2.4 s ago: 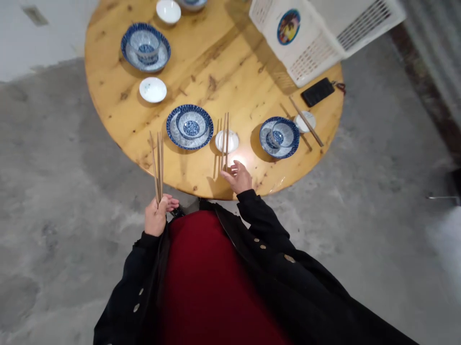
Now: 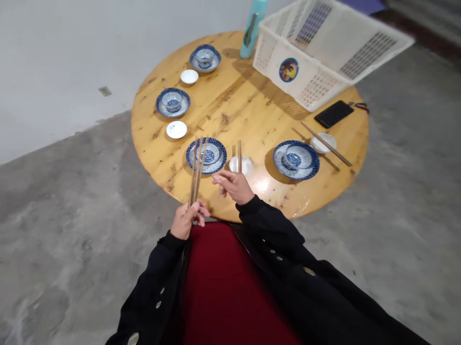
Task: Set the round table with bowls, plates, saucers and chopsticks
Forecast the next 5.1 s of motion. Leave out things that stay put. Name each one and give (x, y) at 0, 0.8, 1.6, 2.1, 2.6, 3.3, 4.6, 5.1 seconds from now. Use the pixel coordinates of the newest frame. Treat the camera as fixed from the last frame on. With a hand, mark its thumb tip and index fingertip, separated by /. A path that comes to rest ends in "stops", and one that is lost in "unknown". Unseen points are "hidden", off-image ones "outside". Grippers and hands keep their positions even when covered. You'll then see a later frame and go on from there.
pair of wooden chopsticks: (199, 174) (173, 190) (158, 145) (155, 150) (173, 124) (171, 129) stops
pair of wooden chopsticks: (194, 175) (161, 197) (105, 183) (122, 137) (133, 118) (119, 98) (127, 90) (128, 85)
left hand: (198, 203)/(202, 207) (165, 220)/(175, 218) (112, 201)/(124, 201) (116, 153)/(125, 160) (124, 130)/(131, 139) (110, 107)/(116, 117) (116, 101)/(123, 110) (110, 95)/(118, 108)
right hand: (214, 175)/(212, 180) (163, 198)/(172, 201) (150, 151)/(155, 157) (151, 149)/(151, 154) (167, 125)/(165, 128) (168, 126)/(168, 127) (172, 129)/(169, 131) (117, 83)/(126, 95)

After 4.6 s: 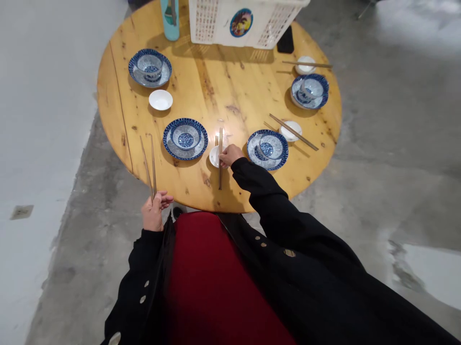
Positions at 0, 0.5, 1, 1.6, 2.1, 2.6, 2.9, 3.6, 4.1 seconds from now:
pair of wooden chopsticks: (151, 171) (174, 160) (166, 160) (153, 157) (153, 134) (110, 118) (108, 116) (127, 87) (139, 90)
left hand: (160, 192)/(165, 194) (175, 190)/(183, 194) (157, 195)/(165, 194) (95, 242)/(107, 238) (84, 221)/(99, 219) (77, 152)/(89, 151) (84, 138)/(100, 147) (103, 103)/(111, 118) (120, 107)/(119, 113)
right hand: (221, 158)/(221, 161) (173, 168)/(176, 172) (154, 172)/(159, 175) (152, 158)/(155, 161) (147, 145)/(150, 151) (99, 122)/(111, 132) (94, 116)/(106, 127) (121, 90)/(128, 102) (138, 93)/(138, 100)

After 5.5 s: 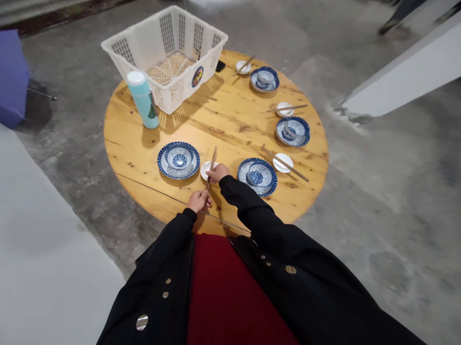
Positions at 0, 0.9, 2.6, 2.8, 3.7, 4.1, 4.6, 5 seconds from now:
pair of wooden chopsticks: (286, 165) (286, 165) (286, 165) (286, 165) (293, 162) (355, 139) (372, 118) (342, 102)
pair of wooden chopsticks: (211, 171) (211, 175) hidden (285, 169) (300, 162) (370, 138) (387, 114) (351, 98)
right hand: (208, 173)/(210, 179) (224, 192)/(222, 194) (336, 266)/(323, 262) (352, 239)/(338, 236) (319, 175)/(310, 176) (389, 158)/(386, 160) (412, 134)/(393, 142) (372, 115)/(367, 123)

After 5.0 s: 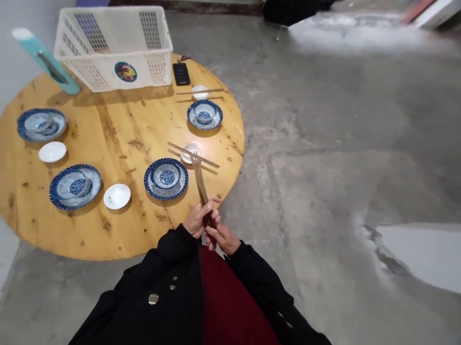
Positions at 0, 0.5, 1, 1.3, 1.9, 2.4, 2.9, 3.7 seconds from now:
pair of wooden chopsticks: (193, 155) (193, 157) (206, 150) (246, 139) (262, 121) (245, 98) (224, 105) (218, 100)
pair of wooden chopsticks: (202, 190) (178, 172) (208, 160) (257, 134) (273, 113) (246, 92) (227, 98) (225, 84)
pair of wooden chopsticks: (200, 191) (177, 176) (204, 164) (250, 139) (264, 120) (243, 102) (226, 107) (222, 92)
left hand: (214, 203)/(218, 205) (191, 174)/(196, 185) (215, 154)/(218, 162) (266, 131)/(262, 140) (284, 110)/(281, 125) (258, 85)/(262, 98) (239, 82)/(238, 93) (221, 75)/(222, 87)
right hand: (204, 228)/(204, 233) (210, 171)/(216, 165) (227, 167)/(227, 175) (274, 157)/(273, 168) (281, 139)/(280, 149) (257, 117)/(249, 118) (242, 117)/(244, 119) (221, 92)/(222, 97)

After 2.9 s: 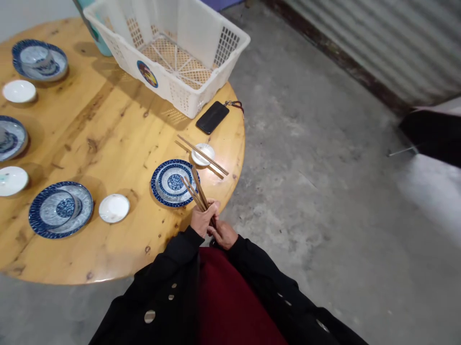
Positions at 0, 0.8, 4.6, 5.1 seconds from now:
pair of wooden chopsticks: (202, 196) (197, 189) (189, 7) (197, 47)
pair of wooden chopsticks: (199, 201) (195, 191) (187, 7) (196, 48)
pair of wooden chopsticks: (197, 203) (193, 192) (186, 10) (196, 50)
pair of wooden chopsticks: (203, 154) (202, 160) (190, 4) (198, 44)
left hand: (221, 204)/(217, 208) (207, 178)/(210, 183) (223, 138)/(215, 146) (211, 152)/(208, 163)
right hand: (206, 228)/(208, 230) (221, 177)/(221, 180) (183, 10)/(186, 19) unknown

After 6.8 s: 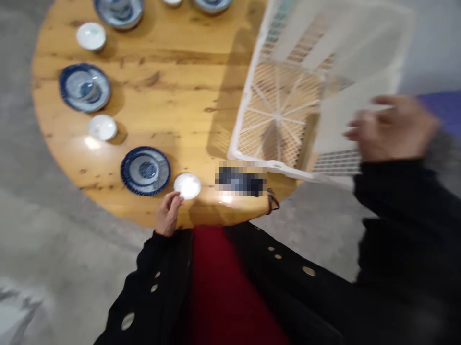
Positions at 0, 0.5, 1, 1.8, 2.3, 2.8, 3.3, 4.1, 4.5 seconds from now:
left hand: (180, 198)/(181, 196) (170, 225)/(172, 223) (129, 247)/(137, 242) outside/(19, 261) unknown
right hand: (361, 109)/(360, 101) (216, 223)/(209, 222) (187, 234)/(184, 229) (31, 257)/(37, 255) outside outside outside outside outside

